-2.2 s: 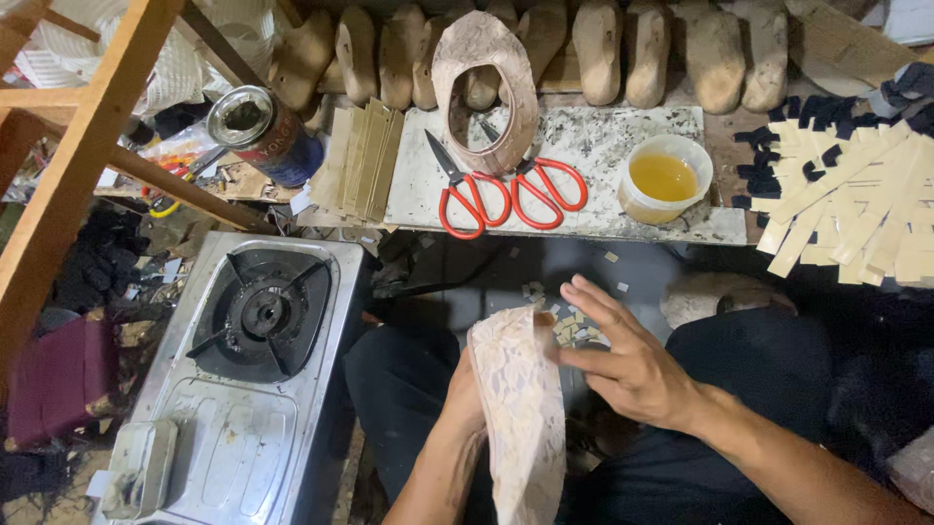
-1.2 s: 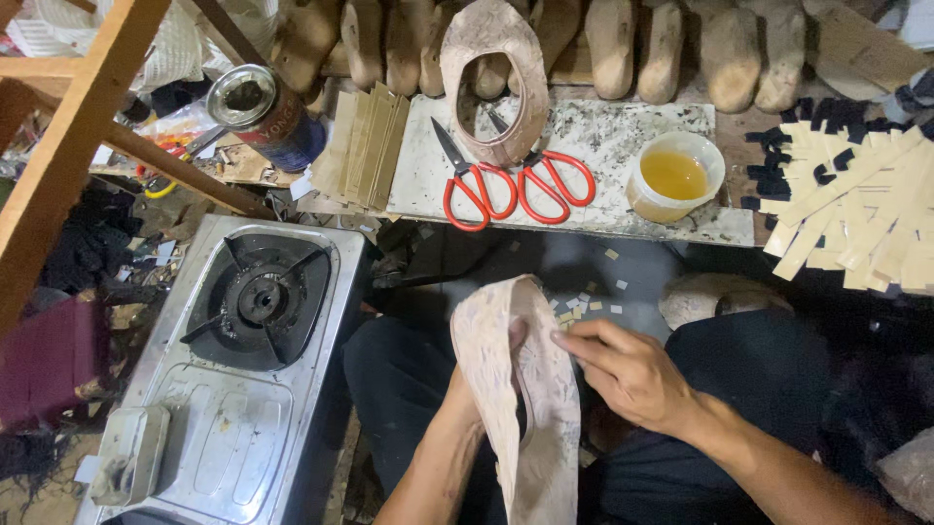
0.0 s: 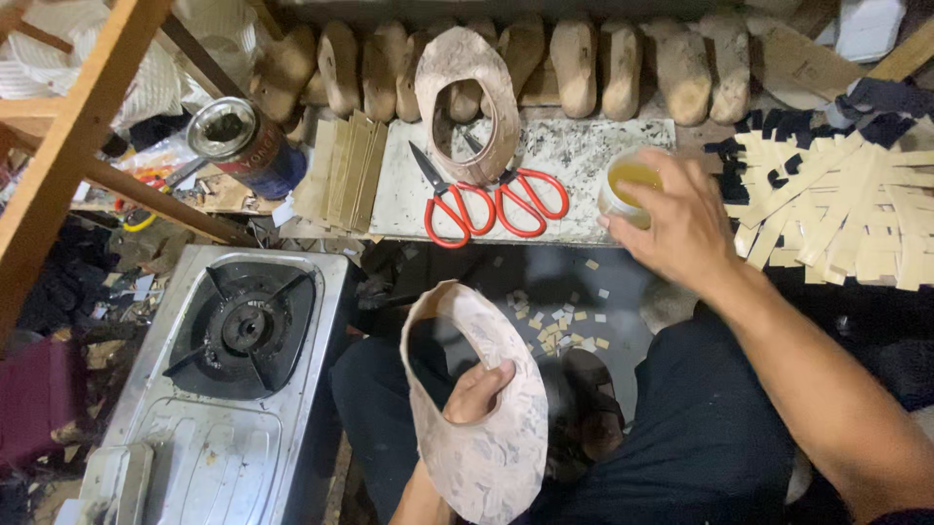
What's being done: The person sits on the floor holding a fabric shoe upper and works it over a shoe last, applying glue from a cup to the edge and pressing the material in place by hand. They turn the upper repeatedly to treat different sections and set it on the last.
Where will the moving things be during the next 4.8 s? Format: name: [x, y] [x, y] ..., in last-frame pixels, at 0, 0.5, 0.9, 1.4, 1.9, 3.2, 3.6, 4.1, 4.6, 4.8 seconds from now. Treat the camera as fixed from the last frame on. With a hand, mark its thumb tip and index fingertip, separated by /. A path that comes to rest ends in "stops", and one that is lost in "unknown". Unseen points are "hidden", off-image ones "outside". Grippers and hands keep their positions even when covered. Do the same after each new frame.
beige lace shoe upper: [496, 435] [489, 426] [511, 436] [513, 439] [504, 427] [511, 429] [509, 431] [522, 441] [524, 458] [529, 468]
left hand: [506, 366]/[523, 376] [500, 353]/[521, 353] [533, 367]/[556, 363] [526, 358]/[548, 355] [490, 339]/[510, 335] [523, 372]/[546, 382] [512, 376]/[536, 381] [526, 392]/[546, 386] [528, 423]/[552, 404] [536, 435]/[559, 415]
right hand: [603, 224]/[619, 186] [625, 270]/[626, 269] [578, 365]/[550, 342] [594, 378]/[562, 364] [581, 393]/[562, 356] [590, 409]/[561, 383] [595, 396]/[569, 390] [588, 403]/[575, 362] [586, 407]/[553, 392] [571, 402]/[541, 391]

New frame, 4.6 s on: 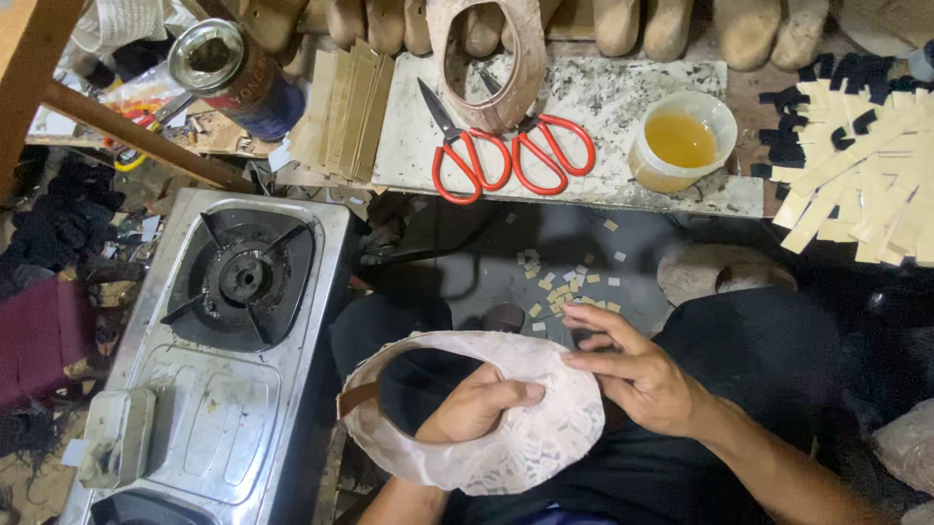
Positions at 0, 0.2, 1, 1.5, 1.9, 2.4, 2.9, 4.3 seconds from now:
beige lace shoe upper: [525, 427] [529, 438] [516, 415] [514, 409] [509, 411] [470, 408] [473, 378] [515, 369]
left hand: [531, 393]/[558, 376] [539, 407]/[565, 387] [523, 364]/[543, 372] [520, 358]/[539, 363] [513, 355]/[540, 351] [476, 335]/[492, 322] [439, 321]/[463, 315] [502, 321]/[519, 323]
right hand: [593, 380]/[561, 364] [578, 374]/[548, 362] [602, 371]/[581, 357] [605, 355]/[587, 354] [588, 364]/[565, 354] [628, 281]/[619, 258] [660, 159]/[687, 133] [593, 353]/[573, 348]

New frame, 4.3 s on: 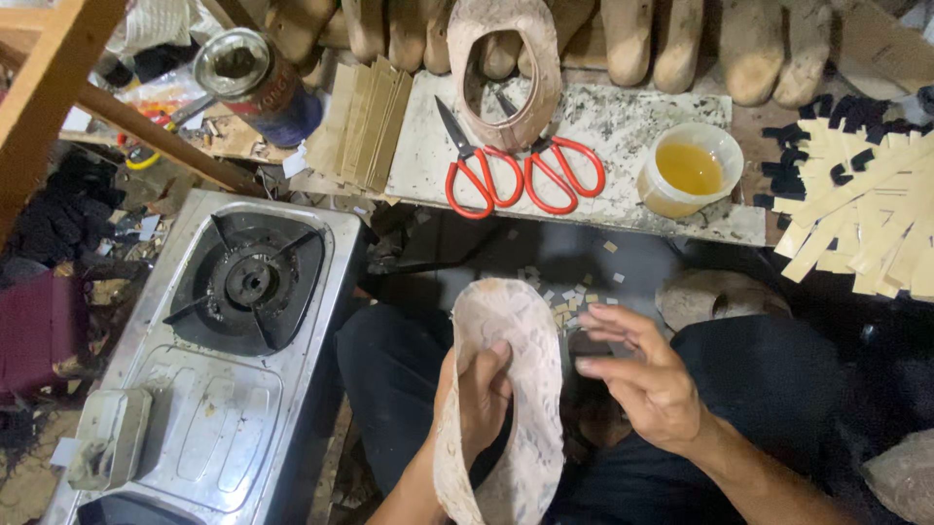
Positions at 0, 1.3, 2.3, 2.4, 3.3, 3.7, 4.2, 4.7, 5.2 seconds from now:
beige lace shoe upper: [518, 386] [521, 354] [483, 338] [483, 339] [509, 322] [501, 316] [518, 313] [526, 315] [509, 330]
left hand: [508, 338]/[523, 341] [547, 374]/[548, 396] [522, 365]/[528, 377] [519, 362]/[521, 381] [545, 352]/[564, 347] [530, 334]/[543, 340] [543, 359]/[561, 358] [534, 353]/[548, 350] [514, 354]/[526, 350]
right hand: [596, 373]/[577, 368] [583, 359]/[562, 333] [635, 238]/[649, 201] [644, 206]/[670, 161] [590, 368]/[567, 343] [577, 409]/[575, 359] [585, 387]/[569, 365] [588, 384]/[559, 381] [680, 217]/[697, 192]

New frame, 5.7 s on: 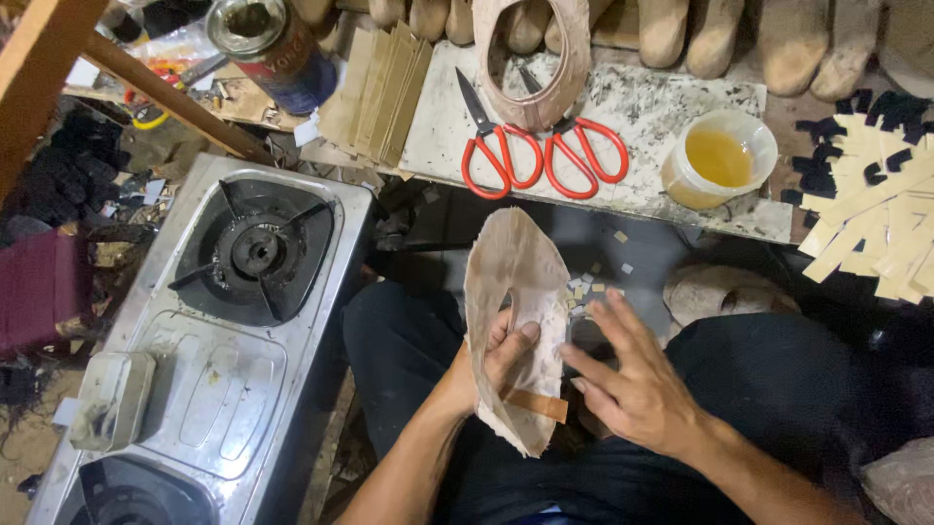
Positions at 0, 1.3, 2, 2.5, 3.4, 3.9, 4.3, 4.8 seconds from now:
beige lace shoe upper: [520, 299] [514, 294] [409, 329] [565, 298] outside [716, 463] [723, 458] hidden
left hand: [535, 326]/[557, 322] [540, 340]/[562, 328] [532, 339]/[547, 339] [509, 337]/[514, 335] [498, 300]/[485, 325] [504, 323]/[495, 342] [521, 341]/[521, 341] [532, 300]/[531, 292]
right hand: [583, 384]/[563, 348] [593, 410]/[565, 414] [538, 452]/[586, 372] [710, 449]/[807, 413] outside [801, 459]/[837, 491] [713, 474]/[733, 459] [826, 427]/[862, 412]

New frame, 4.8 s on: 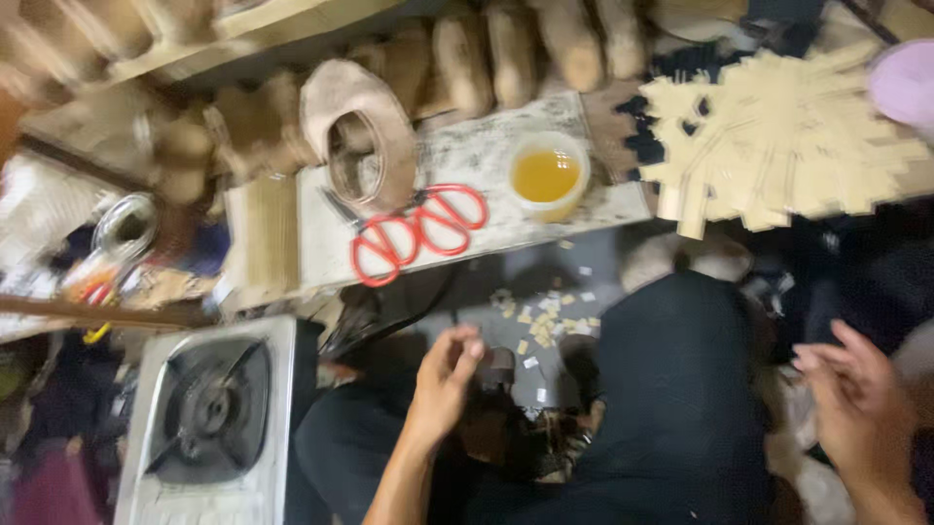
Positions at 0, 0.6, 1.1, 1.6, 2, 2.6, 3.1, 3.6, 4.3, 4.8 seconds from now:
beige lace shoe upper: [358, 111] [341, 116] [310, 317] [457, 462] [449, 476] [457, 476] [427, 493] [344, 510] [463, 460] [474, 457]
left hand: [479, 346]/[480, 337] [416, 220]/[397, 187] [423, 329]/[404, 338] [455, 405]/[467, 403] [470, 394]/[485, 386] [492, 399]/[512, 399] [477, 395]/[505, 390] [458, 399]/[473, 393] [481, 372]/[493, 350] [490, 378]/[504, 356]
right hand: [800, 350]/[829, 321] [720, 363]/[706, 315] [656, 338]/[652, 306] [551, 222]/[557, 171] [562, 301]/[565, 291] [563, 392]/[529, 398] [570, 362]/[529, 359] [548, 216]/[552, 166] [546, 400]/[516, 365] [572, 403]/[538, 410]

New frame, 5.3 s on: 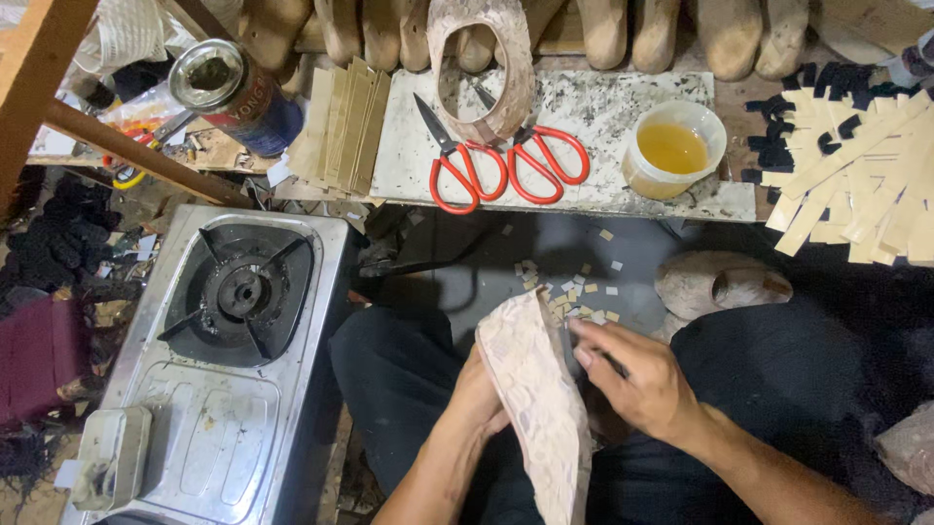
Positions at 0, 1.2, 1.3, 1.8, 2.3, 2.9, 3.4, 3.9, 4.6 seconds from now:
beige lace shoe upper: [540, 401] [544, 408] [530, 404] [516, 407] [524, 414] [526, 424] [500, 433] [490, 430] [528, 430]
left hand: [527, 329]/[540, 314] [510, 328]/[519, 312] [497, 332]/[496, 310] [500, 345]/[492, 311] [541, 349]/[542, 312] [503, 327]/[505, 301] [507, 361]/[530, 363] [502, 361]/[527, 362] [535, 356]/[562, 358]
right hand: [584, 359]/[575, 324] [588, 338]/[579, 290] [620, 256]/[626, 220] [659, 178]/[683, 180] [591, 358]/[560, 334] [597, 379]/[575, 368] [626, 248]/[635, 215] [665, 194]/[689, 198] [602, 373]/[572, 359]

